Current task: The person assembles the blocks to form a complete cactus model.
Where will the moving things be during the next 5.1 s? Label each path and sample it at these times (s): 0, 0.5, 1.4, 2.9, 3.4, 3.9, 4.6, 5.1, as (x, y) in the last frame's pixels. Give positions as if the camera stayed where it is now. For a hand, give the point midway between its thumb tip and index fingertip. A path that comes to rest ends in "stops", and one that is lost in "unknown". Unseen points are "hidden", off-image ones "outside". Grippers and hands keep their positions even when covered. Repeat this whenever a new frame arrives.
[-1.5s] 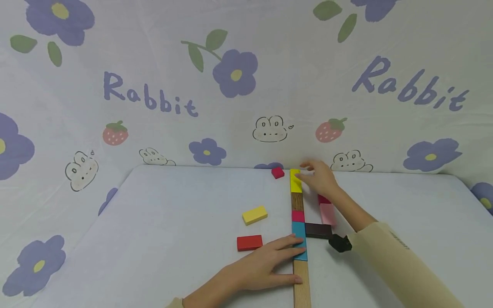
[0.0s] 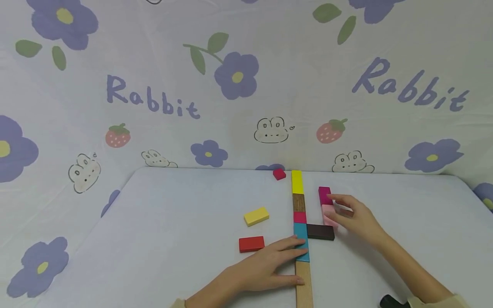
pale yellow rectangular block: (257, 216) (257, 216) (257, 216) (257, 215) (260, 212) (269, 207) (278, 202) (282, 205)
left hand: (305, 254) (305, 255) (293, 234) (264, 209) (268, 206) (276, 202) (286, 198) (289, 200)
right hand: (323, 200) (320, 210) stops

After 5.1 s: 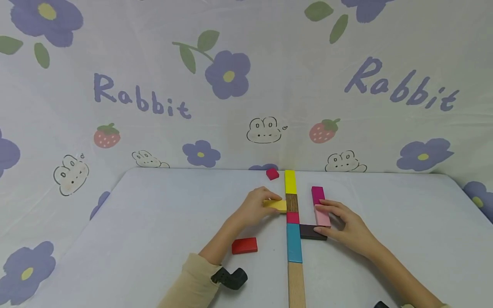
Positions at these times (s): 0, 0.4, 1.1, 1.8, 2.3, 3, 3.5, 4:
left hand: (282, 200) (282, 202) (282, 202) (270, 203) (261, 214) (252, 235) (252, 241) (254, 240)

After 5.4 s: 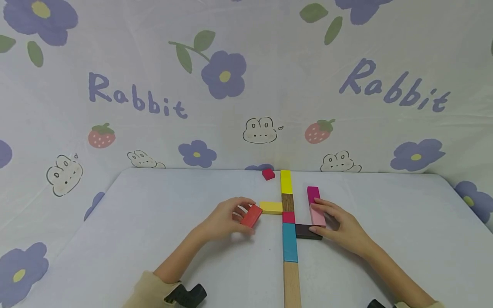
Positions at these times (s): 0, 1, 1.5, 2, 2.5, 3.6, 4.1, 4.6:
red rectangular block: (251, 216) (254, 197) (257, 193) stops
left hand: (259, 211) (261, 194) (264, 189) stops

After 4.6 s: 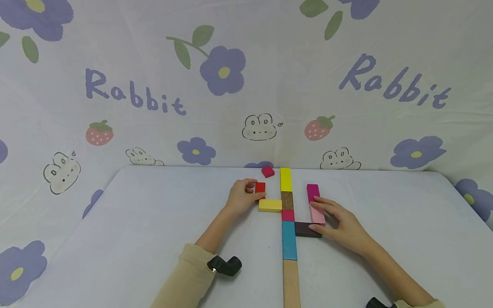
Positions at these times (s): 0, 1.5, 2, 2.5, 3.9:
small crimson square block: (268, 171) (268, 171) (268, 172) (267, 172) (258, 176)
left hand: (264, 184) (266, 166) (269, 169) (268, 169) (260, 173)

